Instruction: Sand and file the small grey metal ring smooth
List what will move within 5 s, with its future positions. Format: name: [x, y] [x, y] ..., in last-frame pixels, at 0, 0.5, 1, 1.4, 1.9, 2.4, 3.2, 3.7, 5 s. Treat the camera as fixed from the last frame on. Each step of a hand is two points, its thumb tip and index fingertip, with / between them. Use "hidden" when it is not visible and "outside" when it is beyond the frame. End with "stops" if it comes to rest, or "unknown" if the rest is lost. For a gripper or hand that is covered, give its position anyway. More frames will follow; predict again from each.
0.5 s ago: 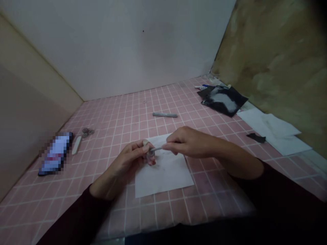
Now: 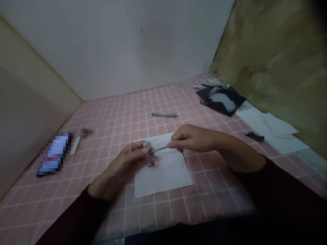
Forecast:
small grey metal ring: [151, 154] [154, 155] [153, 148] [152, 149] [151, 148] [152, 154] [152, 155] [154, 150] [153, 151]
thin grey sanding stick: [163, 148] [158, 153] [162, 147] [156, 149] [163, 144] [160, 148] [159, 151] [165, 146] [162, 146]
left hand: [151, 150]/[155, 151] [152, 152]/[154, 150] [153, 152]/[150, 145] [152, 150]/[150, 144] [151, 147]/[152, 144] [152, 148]/[154, 150] [152, 149]/[153, 152] [154, 152]/[152, 147] [153, 148]/[152, 148]

